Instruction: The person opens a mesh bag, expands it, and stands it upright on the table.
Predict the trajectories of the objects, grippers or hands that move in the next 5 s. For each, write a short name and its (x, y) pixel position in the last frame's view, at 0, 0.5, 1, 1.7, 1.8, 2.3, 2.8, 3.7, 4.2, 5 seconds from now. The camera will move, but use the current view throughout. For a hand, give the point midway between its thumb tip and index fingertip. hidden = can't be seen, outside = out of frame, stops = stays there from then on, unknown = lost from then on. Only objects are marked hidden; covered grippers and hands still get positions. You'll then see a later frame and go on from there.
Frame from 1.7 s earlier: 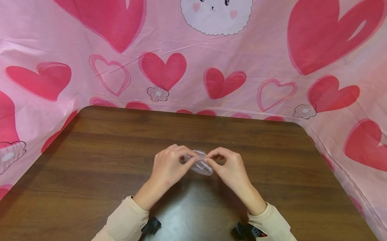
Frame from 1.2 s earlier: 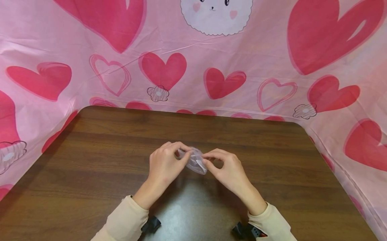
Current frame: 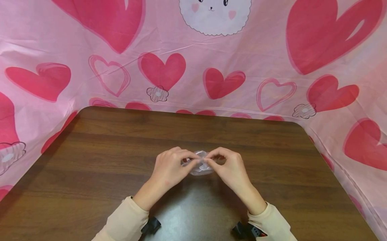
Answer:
small sheer white mesh drawstring bag: (201, 164) (195, 161) (196, 155) (199, 165) (199, 166) (197, 165) (197, 163) (200, 168) (196, 164) (198, 156)
left hand: (199, 161) (191, 155) (190, 151) (200, 160) (200, 161) (193, 156) (192, 156) (200, 160) (193, 156) (189, 152)

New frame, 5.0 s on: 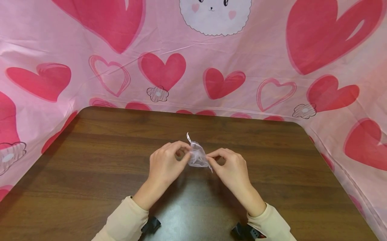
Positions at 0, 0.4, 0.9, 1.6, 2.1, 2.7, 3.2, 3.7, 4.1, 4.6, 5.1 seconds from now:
small sheer white mesh drawstring bag: (198, 156) (198, 155) (200, 157) (201, 164) (197, 162) (198, 158) (201, 163) (199, 162) (197, 160) (197, 163) (201, 160)
left hand: (189, 152) (188, 151) (196, 156) (194, 157) (188, 155) (189, 155) (195, 159) (193, 156) (190, 153) (192, 153) (196, 155)
right hand: (207, 159) (208, 160) (209, 160) (205, 159) (202, 161) (207, 159) (209, 159) (207, 159) (206, 160) (215, 151) (212, 153)

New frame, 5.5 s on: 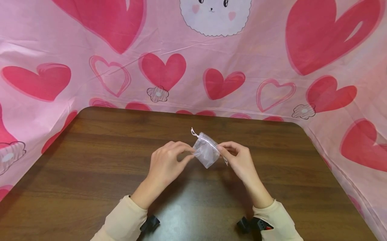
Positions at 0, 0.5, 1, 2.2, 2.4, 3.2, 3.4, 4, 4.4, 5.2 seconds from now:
small sheer white mesh drawstring bag: (206, 151) (203, 152) (200, 159) (199, 166) (198, 166) (199, 166) (199, 166) (200, 165) (198, 167) (198, 163)
left hand: (194, 155) (187, 146) (190, 151) (190, 156) (193, 156) (192, 162) (191, 163) (196, 160) (194, 158) (189, 159)
right hand: (218, 148) (216, 151) (211, 157) (205, 160) (202, 160) (206, 164) (207, 164) (204, 158) (204, 158) (209, 164)

